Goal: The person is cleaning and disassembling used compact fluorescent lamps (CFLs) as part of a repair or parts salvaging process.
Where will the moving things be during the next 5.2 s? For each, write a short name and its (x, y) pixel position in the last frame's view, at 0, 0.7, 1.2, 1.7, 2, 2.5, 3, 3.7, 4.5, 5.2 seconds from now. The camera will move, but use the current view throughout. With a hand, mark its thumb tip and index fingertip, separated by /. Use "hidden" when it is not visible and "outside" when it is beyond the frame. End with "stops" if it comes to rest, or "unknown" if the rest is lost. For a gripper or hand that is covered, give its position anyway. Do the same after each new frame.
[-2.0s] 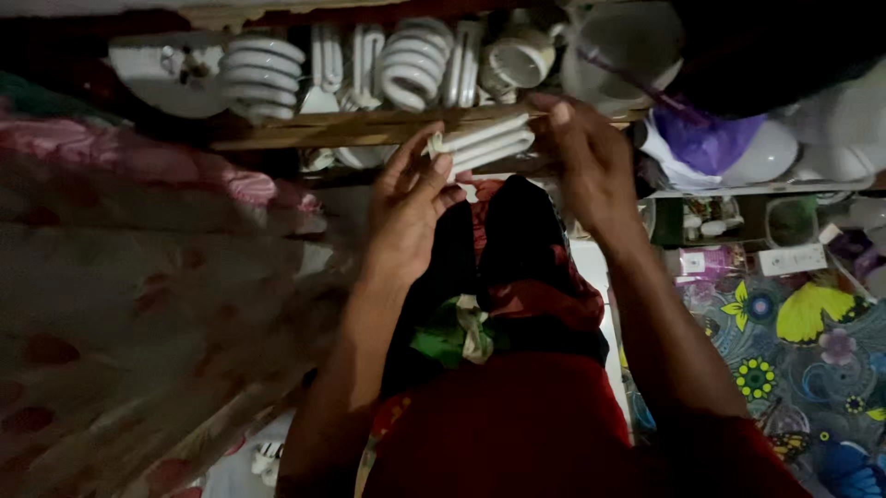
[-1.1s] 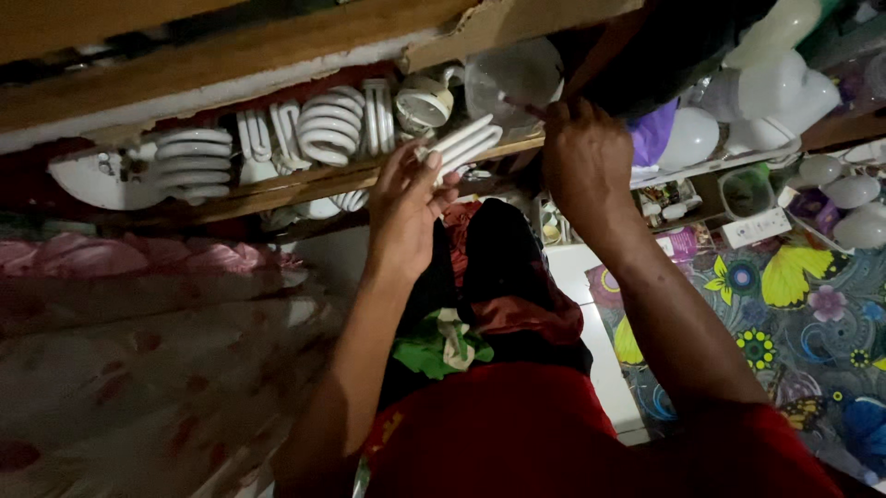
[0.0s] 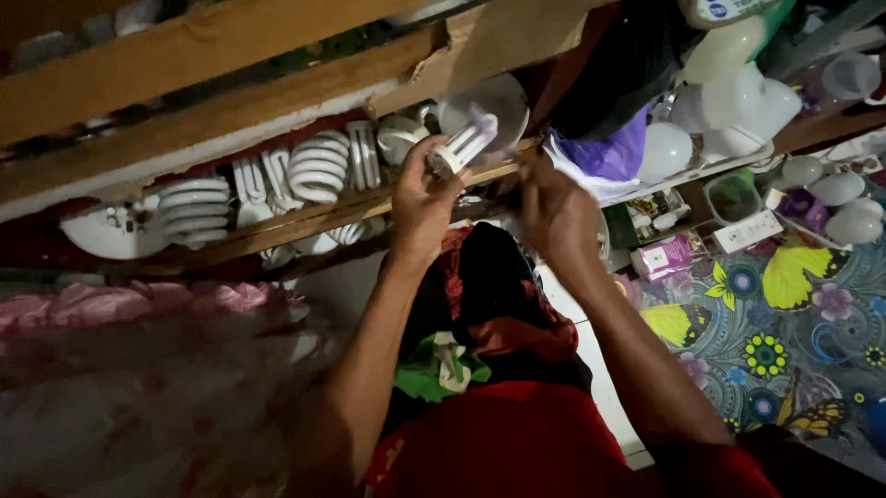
white U-tube fluorescent lamp: (462, 145) (466, 133) (464, 137) (460, 153) (460, 173) (444, 230) (438, 250) (417, 277) (399, 282) (413, 289)
purple toothbrush: (507, 147) (487, 166) (481, 169) (511, 160) (505, 172) (482, 222) (450, 285) (449, 292) (433, 311) (428, 284)
left hand: (468, 170)/(443, 136) (471, 161)/(442, 124) (468, 166)/(443, 129) (465, 181)/(438, 145) (456, 202)/(432, 166) (441, 256)/(418, 218) (434, 284)/(403, 247) (411, 301)/(385, 264) (362, 259)/(373, 245) (373, 249)/(405, 258)
right hand: (517, 180)/(514, 163) (499, 193)/(495, 175) (499, 192)/(494, 178) (508, 196)/(508, 196) (518, 202)/(517, 190) (505, 247)/(499, 217) (468, 299)/(464, 282) (477, 318)/(469, 311) (455, 317)/(453, 304) (451, 302)/(446, 287)

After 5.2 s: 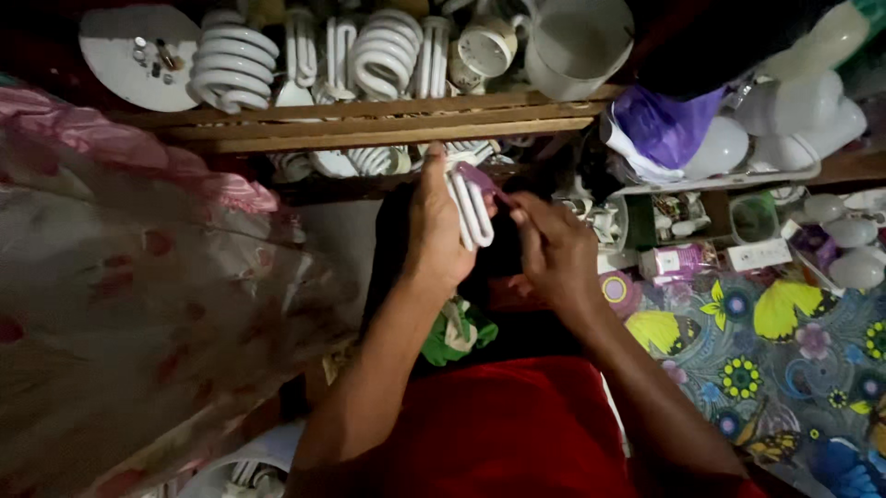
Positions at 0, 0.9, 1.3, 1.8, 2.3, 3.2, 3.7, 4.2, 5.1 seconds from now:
white U-tube fluorescent lamp: (469, 206) (466, 213) (465, 227) (459, 236) (449, 217) (413, 193) (413, 195) (414, 183) (405, 173)
purple toothbrush: (500, 195) (503, 246) (500, 265) (486, 234) (476, 241) (476, 257) (479, 234) (448, 225) (475, 240)
left hand: (440, 150)/(467, 171) (418, 171)/(470, 166) (411, 216)/(479, 191) (418, 197)/(460, 184) (412, 165)/(461, 188) (368, 137)/(418, 161) (357, 155)/(419, 164) (364, 161)/(413, 144) (342, 138)/(401, 149)
right hand: (515, 224)/(512, 208) (522, 259)/(509, 246) (516, 266)/(504, 254) (507, 251)/(497, 240) (494, 256)/(490, 245) (491, 262)/(479, 251) (496, 276)/(483, 258) (483, 272)/(463, 238) (519, 282)/(493, 249)

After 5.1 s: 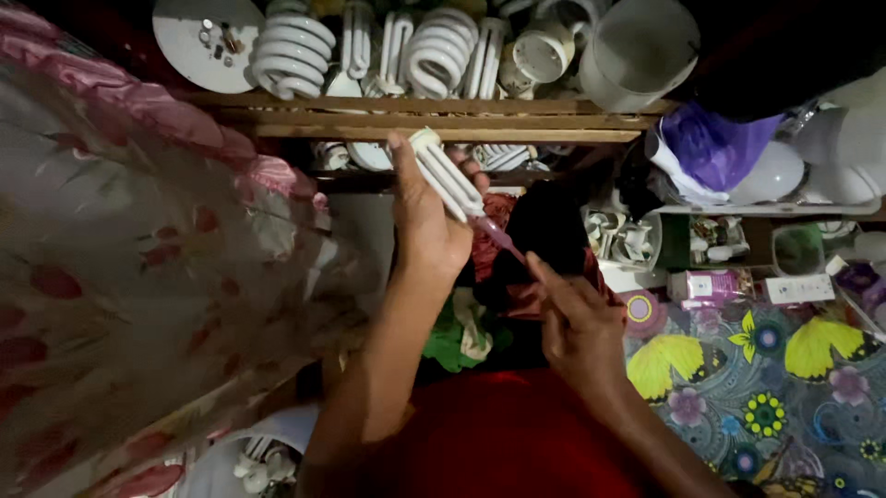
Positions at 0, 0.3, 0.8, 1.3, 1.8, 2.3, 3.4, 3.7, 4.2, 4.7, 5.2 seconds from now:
white U-tube fluorescent lamp: (447, 176) (466, 191) (451, 193) (464, 190) (469, 187) (487, 199) (489, 201) (494, 199) (505, 211) stops
purple toothbrush: (511, 249) (501, 247) (490, 252) (509, 257) (506, 241) (506, 249) (509, 242) (524, 253) (534, 257) (528, 259) (532, 264)
left hand: (390, 136)/(446, 152) (422, 155)/(473, 170) (417, 152)/(438, 157) (436, 163)/(452, 158) (450, 153)/(455, 150) (474, 159)/(463, 164) (477, 155)/(468, 158) (474, 156)/(470, 157) (502, 169)/(488, 171) (476, 162)/(488, 164) (485, 161)/(487, 165)
right hand: (551, 296)/(529, 260) (529, 284)/(510, 252) (499, 270)/(506, 262) (515, 278)/(523, 274) (502, 253)/(509, 245) (507, 255)/(513, 248) (514, 260)/(523, 254) (527, 273)/(542, 280) (534, 281)/(539, 274) (527, 282)/(539, 287) (534, 290)/(541, 283)

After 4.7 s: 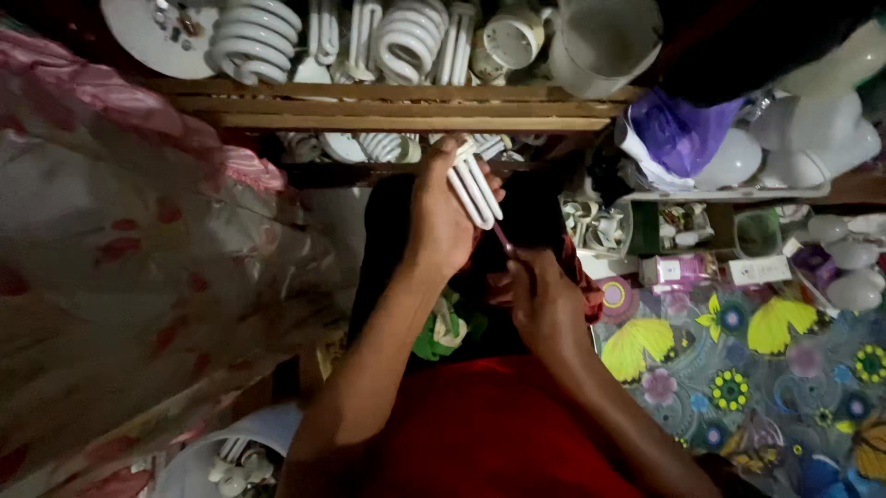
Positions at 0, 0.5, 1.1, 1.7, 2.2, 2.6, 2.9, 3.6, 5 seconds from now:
white U-tube fluorescent lamp: (473, 184) (477, 187) (457, 181) (472, 183) (461, 187) (466, 186) (455, 188) (481, 188) (471, 194)
purple toothbrush: (504, 241) (507, 246) (491, 242) (494, 236) (492, 256) (496, 248) (488, 254) (507, 235) (495, 233)
left hand: (448, 143)/(461, 145) (457, 141)/(459, 146) (445, 131)/(439, 138) (456, 137)/(465, 145) (443, 134)/(454, 150) (443, 136)/(460, 154) (435, 133)/(449, 152) (453, 144)/(463, 152) (451, 147)/(462, 153)
right hand: (503, 264)/(516, 268) (510, 272)/(517, 265) (493, 259)/(503, 254) (494, 258)/(500, 264) (497, 280)/(500, 285) (503, 273)/(499, 249) (490, 270)/(486, 250) (515, 257)/(512, 237) (496, 245)/(509, 242)

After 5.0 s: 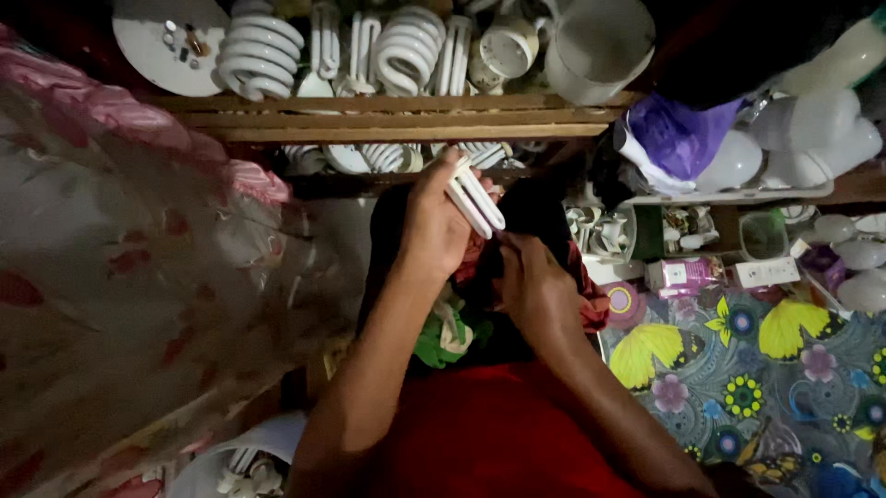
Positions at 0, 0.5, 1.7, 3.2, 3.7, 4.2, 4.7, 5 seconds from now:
white U-tube fluorescent lamp: (473, 198) (466, 186) (444, 178) (447, 173) (466, 190) (463, 194) (456, 180) (464, 192)
purple toothbrush: (498, 235) (500, 239) (486, 244) (482, 233) (508, 198) (498, 186) (496, 199) (497, 182)
left hand: (454, 152)/(464, 158) (445, 139)/(450, 145) (416, 127)/(426, 136) (417, 119)/(439, 125) (448, 128)/(470, 138) (444, 125)/(476, 143) (439, 121)/(468, 128) (449, 130)/(478, 143)
right hand: (499, 247)/(512, 244) (509, 264)/(516, 254) (493, 275)/(494, 248) (497, 263)/(497, 237) (532, 223)/(531, 212) (526, 202)/(528, 192) (517, 217)/(517, 206) (520, 202)/(518, 190)

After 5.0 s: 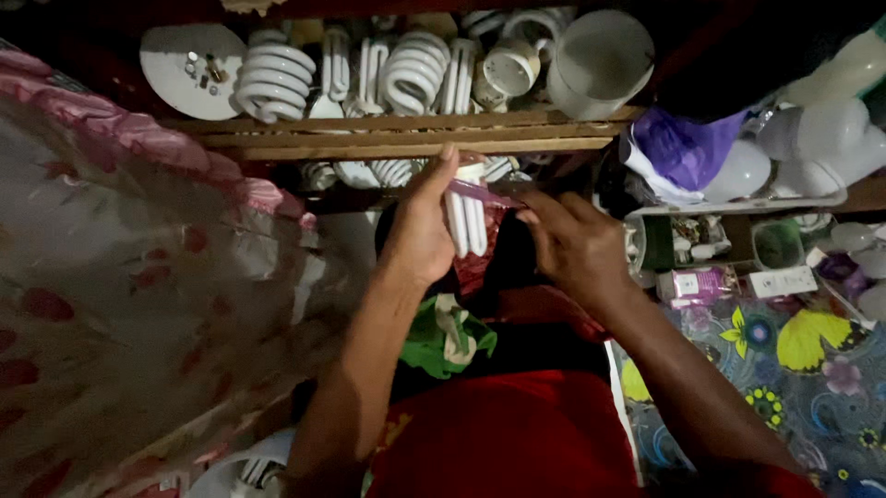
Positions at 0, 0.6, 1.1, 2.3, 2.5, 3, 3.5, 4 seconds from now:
white U-tube fluorescent lamp: (467, 209) (448, 221) (448, 233) (467, 238) (461, 237) (454, 230) (464, 242) (445, 241)
purple toothbrush: (498, 199) (518, 204) (534, 219) (505, 236) (500, 216) (503, 217) (494, 229) (529, 229)
left hand: (452, 151)/(480, 162) (426, 159)/(468, 183) (421, 152)/(470, 191) (447, 166)/(491, 184) (430, 169)/(480, 186) (423, 170)/(461, 176) (450, 179)/(479, 206) (417, 170)/(471, 199)
right hand: (521, 218)/(520, 206) (532, 221)/(531, 211) (549, 228)/(544, 223) (521, 245)/(528, 241) (523, 234)/(514, 222) (524, 230)/(522, 218) (513, 240)/(504, 232) (538, 228)/(535, 223)

